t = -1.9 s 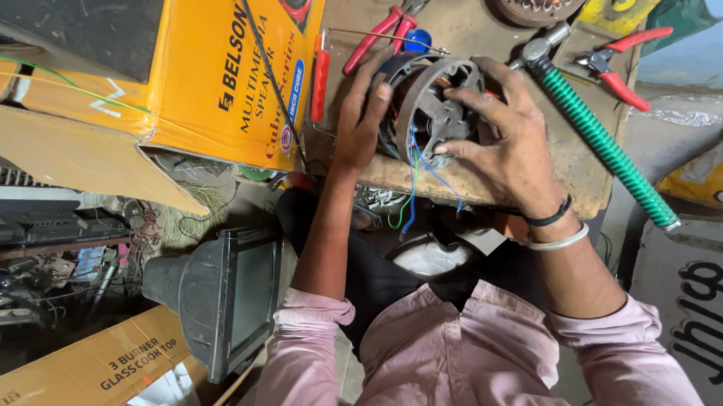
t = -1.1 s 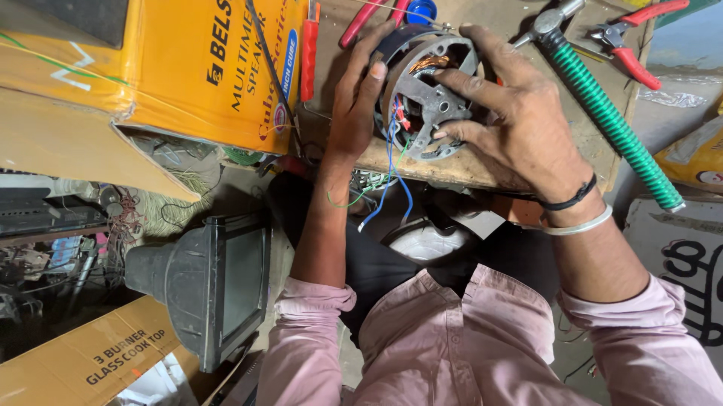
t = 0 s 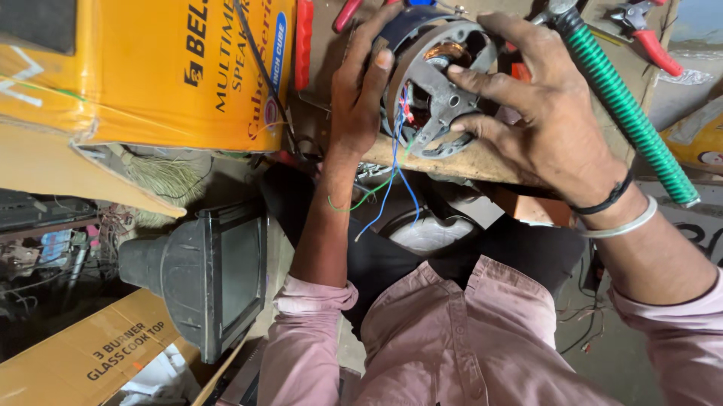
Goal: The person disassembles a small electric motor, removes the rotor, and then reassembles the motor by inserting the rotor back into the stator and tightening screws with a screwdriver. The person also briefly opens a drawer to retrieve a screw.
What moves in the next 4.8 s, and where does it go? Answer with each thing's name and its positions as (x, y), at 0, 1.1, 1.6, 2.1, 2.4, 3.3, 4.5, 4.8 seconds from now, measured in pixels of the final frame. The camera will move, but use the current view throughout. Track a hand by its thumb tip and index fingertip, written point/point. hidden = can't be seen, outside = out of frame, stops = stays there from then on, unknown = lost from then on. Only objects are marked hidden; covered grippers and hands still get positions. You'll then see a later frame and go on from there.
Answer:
blue electric motor with grey end cover and handle: (435, 79) (434, 73) (428, 75) (426, 80) (424, 74) (420, 74) stops
left hand: (383, 55)/(393, 14) (436, 106)/(369, 15) (426, 106)/(367, 31) (380, 143)/(363, 118) (348, 96)/(358, 82) (374, 67)/(379, 23) (384, 83)/(370, 20) (368, 66)/(370, 19)
right hand: (459, 132)/(454, 71) (451, 82)/(441, 26) (446, 83)/(449, 24) (467, 77)/(461, 28) (466, 72)/(455, 28) (408, 151)/(459, 21) (435, 158)/(476, 17) (432, 159)/(483, 16)

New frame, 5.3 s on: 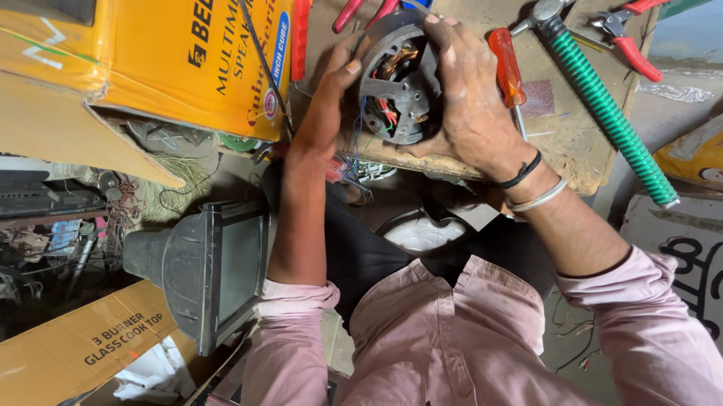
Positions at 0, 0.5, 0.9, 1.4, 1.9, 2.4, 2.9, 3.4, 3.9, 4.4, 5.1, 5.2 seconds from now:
blue electric motor with grey end cover and handle: (401, 77) (402, 76) (407, 77) (419, 94) (421, 111) (420, 129) (416, 139) (413, 156) (414, 155) (421, 164) (437, 184) (437, 182)
left hand: (355, 67)/(367, 31) (354, 63)/(372, 40) (357, 63)/(367, 42) (417, 132)/(389, 60) (421, 158)/(381, 83) (415, 165)/(388, 99) (407, 177)/(392, 106) (379, 181)/(386, 133) (387, 188)/(383, 146) (392, 195)/(390, 148) (389, 198)/(404, 159) (388, 194)/(404, 158)
right hand: (403, 156)/(454, 44) (389, 142)/(464, 45) (391, 145)/(461, 40) (426, 95)/(443, 33) (433, 142)/(449, 59) (411, 56)/(392, 59) (400, 37)/(392, 62) (400, 33)/(431, 63) (397, 52)/(403, 83) (567, 163)/(547, 155) (446, 117)/(453, 128) (441, 115)/(451, 126)

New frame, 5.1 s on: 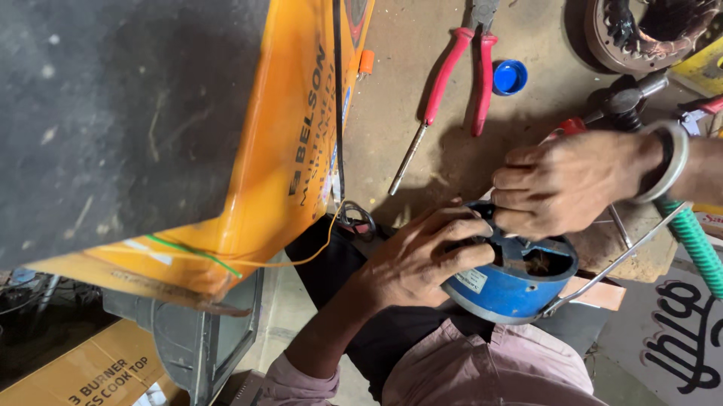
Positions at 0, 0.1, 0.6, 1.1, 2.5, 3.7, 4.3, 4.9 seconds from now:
blue electric motor with grey end cover and handle: (511, 268) (512, 267) (510, 267) (516, 261) (507, 252) (503, 170) (507, 179) (488, 218)
left hand: (455, 278)/(492, 254) (455, 274)/(493, 254) (463, 268)/(501, 253) (484, 271)/(516, 255) (495, 277)/(486, 236) (521, 193)/(494, 130) (513, 203)/(478, 130) (447, 252)/(456, 164)
right hand: (516, 192)/(516, 198) (512, 188)/(516, 196) (514, 209)/(539, 215) (536, 125)/(507, 155) (540, 161)/(529, 150) (561, 147)/(562, 130) (519, 204)/(564, 141) (545, 198)/(516, 177)

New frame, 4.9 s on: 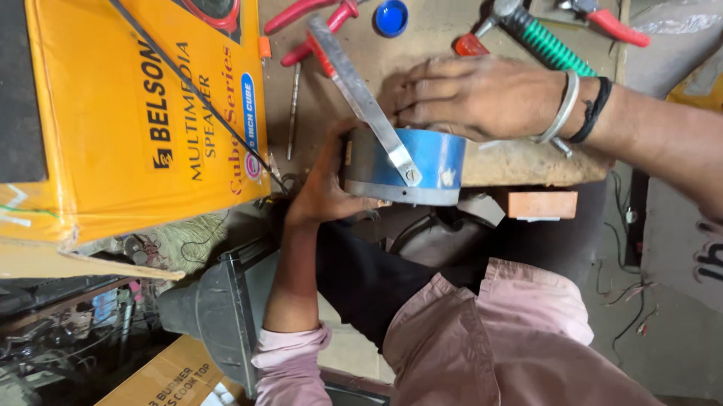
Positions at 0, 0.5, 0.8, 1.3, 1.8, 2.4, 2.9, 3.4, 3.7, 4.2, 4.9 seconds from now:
blue electric motor with grey end cover and handle: (404, 164) (407, 190) (406, 195) (398, 187) (420, 162) (398, 103) (401, 81) (400, 87) (389, 90) (389, 90) (381, 97)
left hand: (383, 205)/(361, 123) (362, 203)/(392, 125) (358, 207)/(388, 131) (357, 199)/(384, 125) (395, 204)/(382, 120) (396, 116)/(351, 67) (391, 101)/(350, 54) (379, 106)/(334, 59) (351, 133)/(305, 96) (359, 228)/(339, 219) (329, 63)/(344, 35)
right hand: (441, 128)/(404, 116) (444, 162)/(432, 157) (440, 173)/(452, 162) (444, 152)/(419, 153) (455, 212)/(488, 123) (457, 137)/(459, 91) (475, 155)/(474, 121) (477, 157)/(476, 126) (482, 161)/(479, 134) outside (398, 167)/(379, 48)

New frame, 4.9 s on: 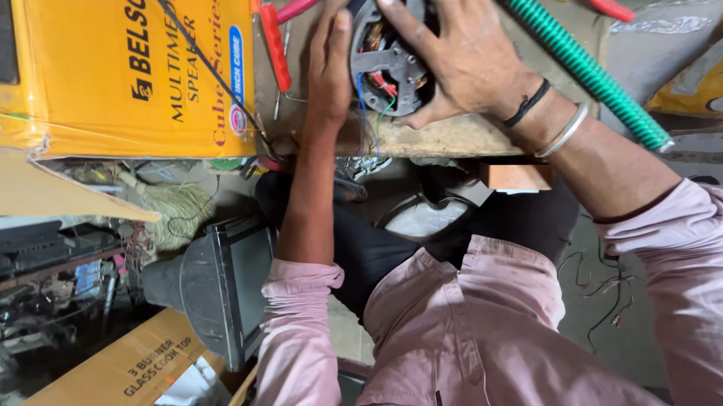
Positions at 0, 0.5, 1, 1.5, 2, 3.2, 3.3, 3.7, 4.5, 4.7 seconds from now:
blue electric motor with grey end cover and handle: (390, 56) (386, 56) (389, 51) (402, 43) (408, 37) (419, 30) (419, 36) (424, 39) (448, 71) (448, 65)
hammer with green ribbed handle: (587, 70) (587, 70) (587, 70) (587, 70) (587, 70) (483, 137) (501, 134) (555, 70) (569, 88) (569, 88)
left hand: (339, 20)/outside (336, 25)/outside (356, 38)/outside (369, 51)/outside (374, 49)/outside (413, 47)/outside (412, 49)/outside (426, 60)/outside (379, 106)/(392, 60) (377, 90)/(385, 61)
right hand: (404, 130)/(390, 0) (398, 126)/(394, 2) (397, 124)/outside (517, 113)/(517, 92) (443, 93)/(432, 53) (496, 129)/(510, 85) (500, 129)/(513, 88) (542, 87)/(579, 32) (426, 119)/(476, 0) (427, 118)/(473, 4)

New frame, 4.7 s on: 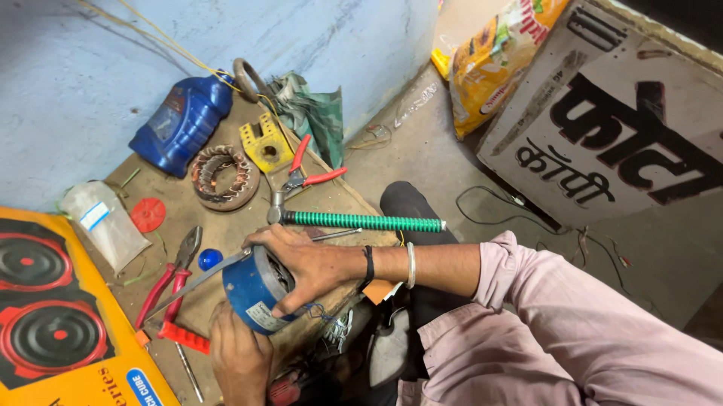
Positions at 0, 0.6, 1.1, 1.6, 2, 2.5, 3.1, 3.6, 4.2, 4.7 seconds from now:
blue electric motor with grey end cover and handle: (260, 291) (264, 305) (260, 306) (255, 281) (245, 296) (208, 301) stops
left hand: (250, 320)/(238, 304) (252, 316)/(261, 317) (251, 322)/(250, 310) (248, 272)/(258, 289) (236, 304)/(227, 295) (253, 374)/(239, 369) outside outside outside outside
right hand: (282, 319)/(249, 244) (290, 327)/(251, 258) (288, 327)/(245, 254) (287, 300)/(248, 231) (297, 320)/(247, 233) (268, 323)/(245, 243) (647, 315)/(630, 289) outside outside outside

